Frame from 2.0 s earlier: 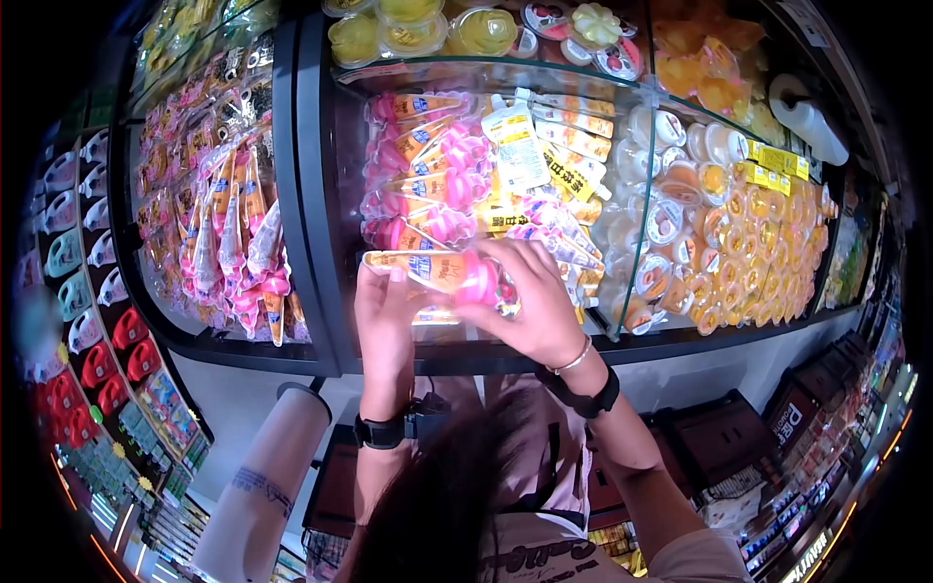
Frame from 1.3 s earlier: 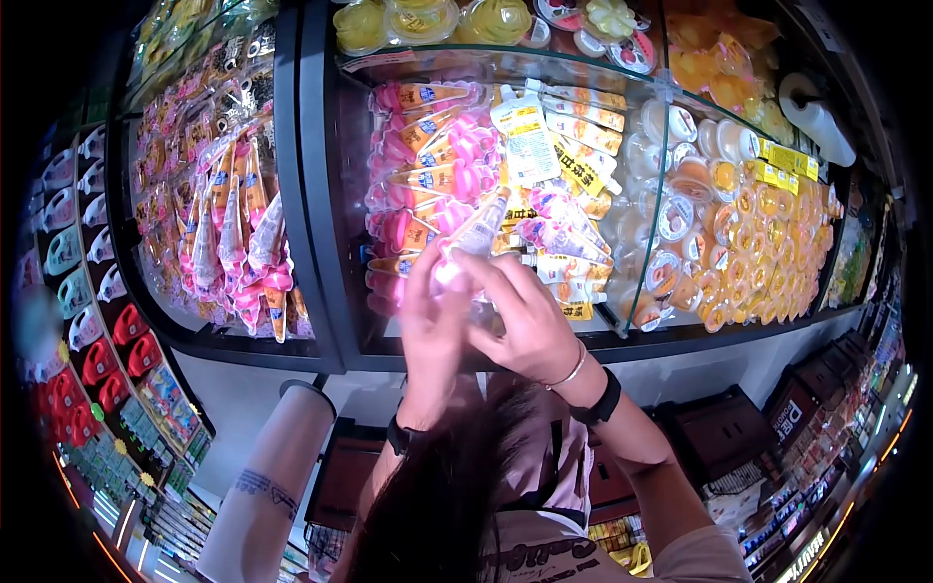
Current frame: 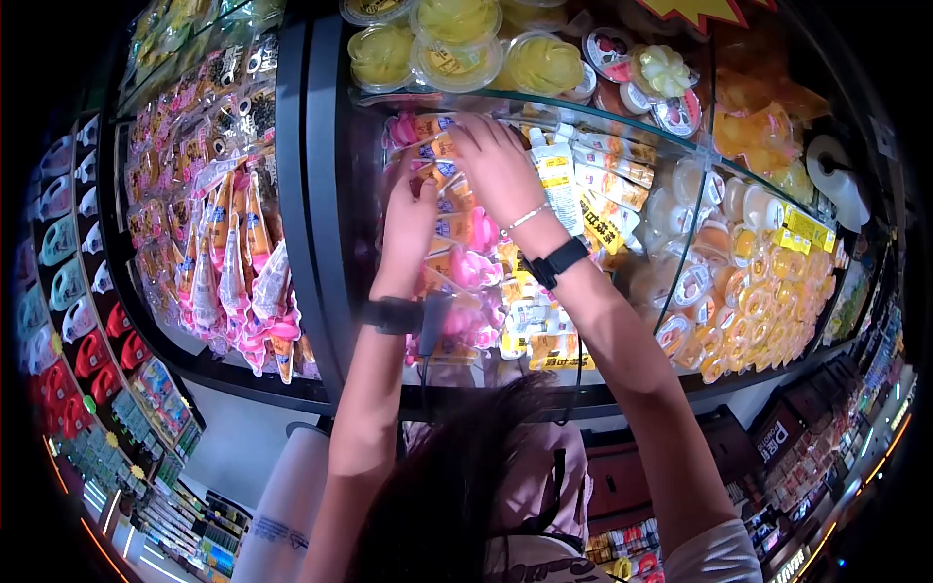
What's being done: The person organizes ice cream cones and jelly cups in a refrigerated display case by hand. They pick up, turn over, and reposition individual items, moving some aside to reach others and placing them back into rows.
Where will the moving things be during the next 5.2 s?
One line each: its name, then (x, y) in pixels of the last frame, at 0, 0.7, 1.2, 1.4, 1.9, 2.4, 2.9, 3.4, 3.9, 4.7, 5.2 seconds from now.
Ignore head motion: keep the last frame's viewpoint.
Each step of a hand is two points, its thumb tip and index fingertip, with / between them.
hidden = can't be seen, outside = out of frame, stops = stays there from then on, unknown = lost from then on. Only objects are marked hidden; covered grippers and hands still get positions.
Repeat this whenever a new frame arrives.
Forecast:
pink and orange cone-shaped pouch: (235, 271) (235, 271) (235, 271) (229, 279) (416, 373) (478, 387) (474, 395) (474, 393) (481, 385) (446, 349) (467, 331)
left hand: (433, 183)/(416, 150) (456, 217)/(440, 164) (282, 295)/(260, 265) (241, 337)/(221, 323) (404, 406)/(347, 374) (461, 405)/(466, 379) (461, 405)/(451, 364) (451, 382)/(441, 358) (463, 380)/(462, 353) (445, 362)/(413, 337) (462, 317)/(457, 335)
right hand: (466, 159)/(457, 130) (483, 202)/(464, 160) (451, 363)/(427, 351) (466, 368)/(450, 351) (443, 390)/(445, 360) (512, 401)/(504, 369) (500, 397)/(484, 374) (483, 433)/(486, 379) (494, 398)/(486, 370) (476, 376)/(462, 330) (485, 381)/(491, 322)

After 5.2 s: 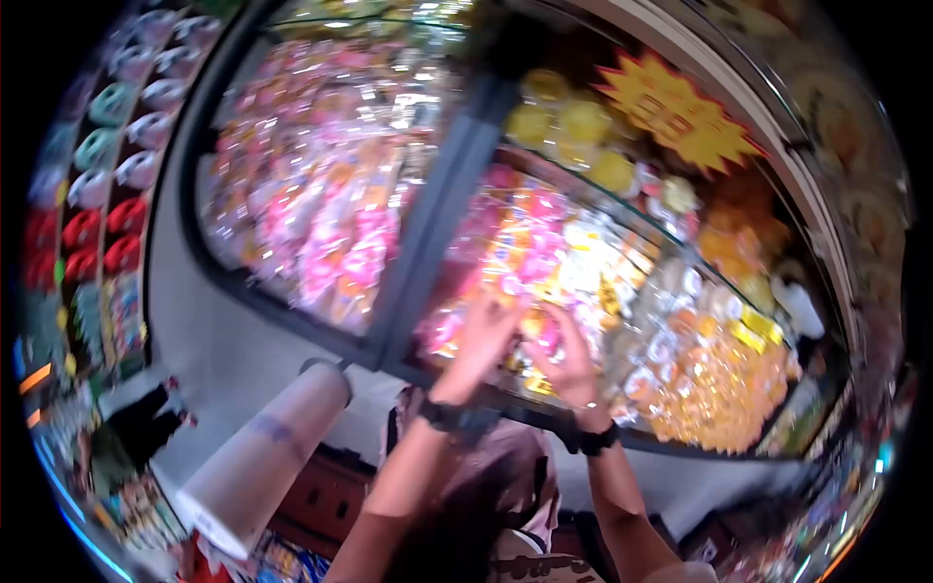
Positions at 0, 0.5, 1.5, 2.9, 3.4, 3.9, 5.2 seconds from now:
pink and orange cone-shaped pouch: (522, 310) (517, 241) (514, 257) (513, 255) hidden hidden (516, 261)
pink and orange cone-shaped pouch: hidden hidden hidden (350, 202) (350, 202) (345, 206) (520, 382)
left hand: (524, 298)/(512, 314) (487, 243)/(487, 242) (531, 275)/(528, 268) (482, 263)/(497, 220) (486, 269)/(499, 229) (373, 257)/(354, 241) (502, 393)/(510, 366)
right hand: (526, 346)/(543, 307) (536, 260)/(540, 229) (513, 232)/(529, 209) (502, 268)/(513, 226) (505, 274)/(511, 233) (484, 294)/(474, 273) (533, 392)/(543, 370)

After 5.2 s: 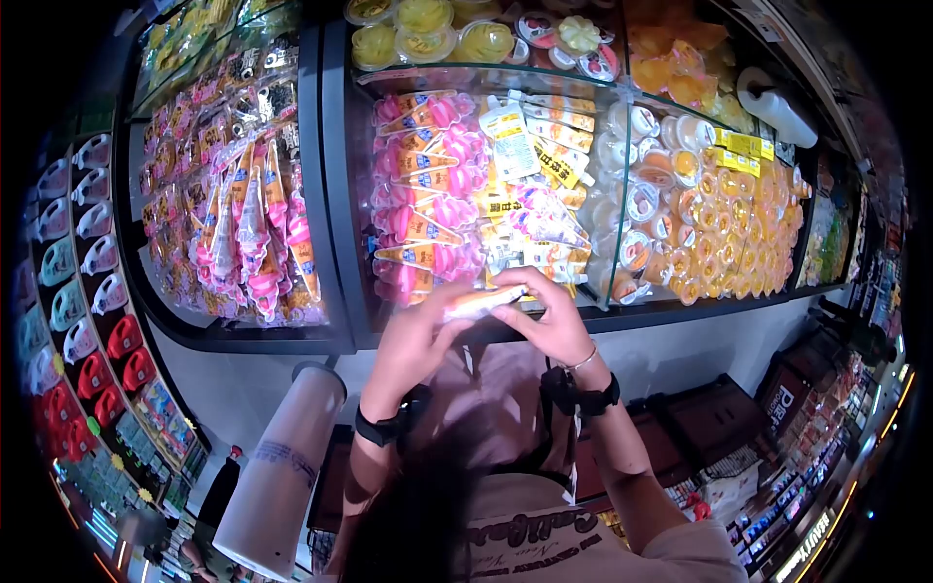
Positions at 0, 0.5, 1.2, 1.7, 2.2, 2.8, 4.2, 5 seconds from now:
pink and orange cone-shaped pouch: (478, 303) (452, 288) (454, 282) (465, 257) (454, 230) (479, 213) (423, 146) hidden
left hand: (466, 323)/(462, 290) (440, 308)/(429, 284) (442, 303)/(430, 286) (441, 265)/(435, 259) (431, 237)/(407, 216) (463, 250)/(454, 224) (427, 172)/(399, 134) (261, 234)/(231, 224)
right hand: (496, 308)/(496, 280) (480, 270)/(477, 263) (485, 275)/(475, 254) (497, 244)/(491, 238) (487, 232)/(483, 218) (493, 191)/(501, 176) (430, 168)/(424, 127) (250, 216)/(236, 206)

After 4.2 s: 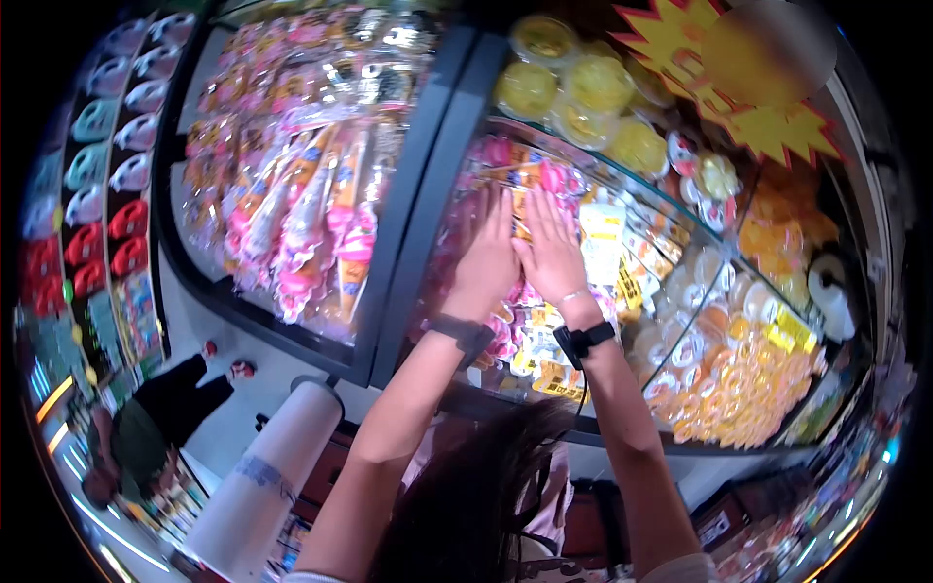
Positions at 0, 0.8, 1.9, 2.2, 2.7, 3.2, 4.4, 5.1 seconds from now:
pink and orange cone-shaped pouch: (306, 213) (293, 200) (532, 370) (544, 364) (517, 381) (518, 368) (510, 375) (516, 338)
left hand: (511, 241)/(502, 190) (314, 237)/(285, 211) (503, 373)/(509, 362) (518, 406)/(515, 361) (493, 386)/(503, 368) (503, 390)/(499, 364) (490, 369)/(508, 363) (514, 333)/(505, 308)
right hand: (517, 240)/(531, 194) (310, 211)/(296, 192) (537, 376)/(539, 353) (548, 361)/(545, 351) (534, 388)/(524, 357) (538, 374)/(538, 357) (524, 398)/(535, 357) (542, 363)/(558, 342)

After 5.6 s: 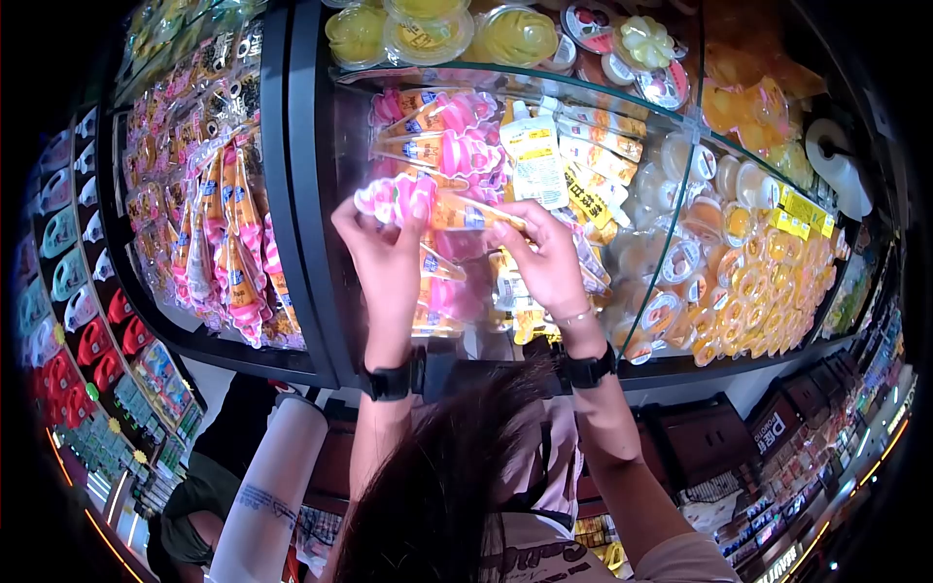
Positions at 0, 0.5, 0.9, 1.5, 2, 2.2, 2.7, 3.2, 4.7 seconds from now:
pink and orange cone-shaped pouch: (434, 208) (415, 125) stops
pink and orange cone-shaped pouch: hidden hidden hidden (185, 259) (179, 267) (192, 263) (373, 299) (505, 303) (462, 318)
left hand: (417, 207)/(369, 192) (402, 131)/(379, 100) (446, 168)/(409, 117) (429, 184)/(384, 127) (184, 291)/(157, 301) (204, 275)/(184, 282) (358, 318)/(358, 301) (486, 331)/(476, 298) (438, 339)/(429, 306)
right hand: (496, 226)/(492, 218) (462, 130)/(464, 117) (460, 128)/(465, 111) (462, 137)/(467, 119) (209, 218)/(190, 207) (205, 235)/(185, 232) (379, 294)/(354, 255) (535, 283)/(527, 266) (499, 297)/(486, 289)

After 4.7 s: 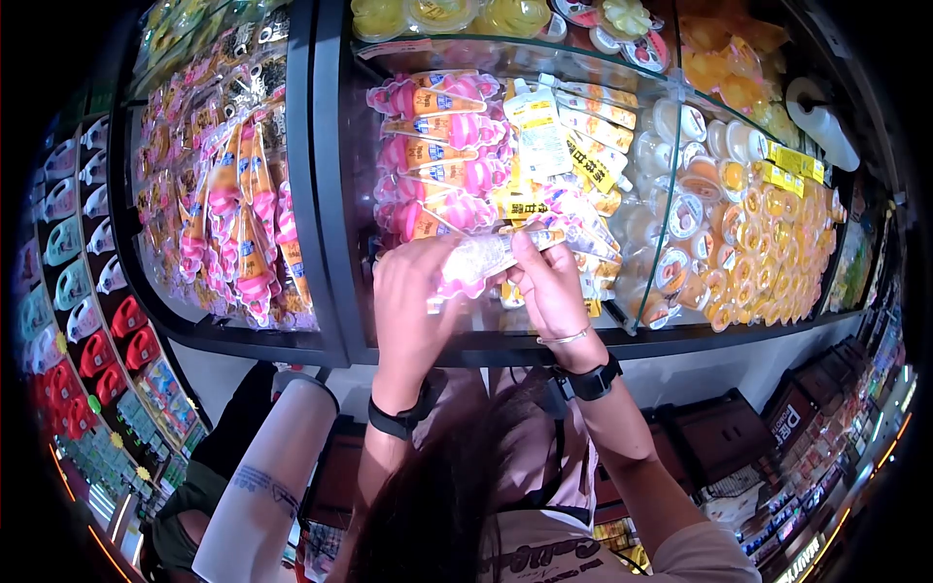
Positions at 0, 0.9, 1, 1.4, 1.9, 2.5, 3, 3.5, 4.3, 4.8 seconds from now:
pink and orange cone-shaped pouch: (481, 259) (463, 248) (448, 247) (457, 261) (463, 141) (449, 75) (453, 71) (451, 70) (455, 80) (455, 80)
pink and orange cone-shaped pouch: (580, 238) (580, 238) (580, 238) hidden hidden hidden hidden hidden (568, 231) (583, 290)
left hand: (456, 289)/(448, 243) (447, 257)/(436, 222) (445, 246)/(430, 212) (465, 276)/(445, 250) (417, 141)/(397, 121) (456, 109)/(425, 64) (471, 112)/(438, 66) (474, 126)/(455, 74) (557, 233)/(542, 227) (523, 263)/(533, 247)
right hand: (516, 238)/(502, 235) (469, 276)/(474, 256) (460, 288)/(456, 266) (466, 241)/(458, 216) (497, 153)/(512, 127) (473, 82)/(489, 75) (488, 81)/(499, 70) (476, 121)/(466, 75) (580, 250)/(587, 233) (583, 307)/(573, 279)

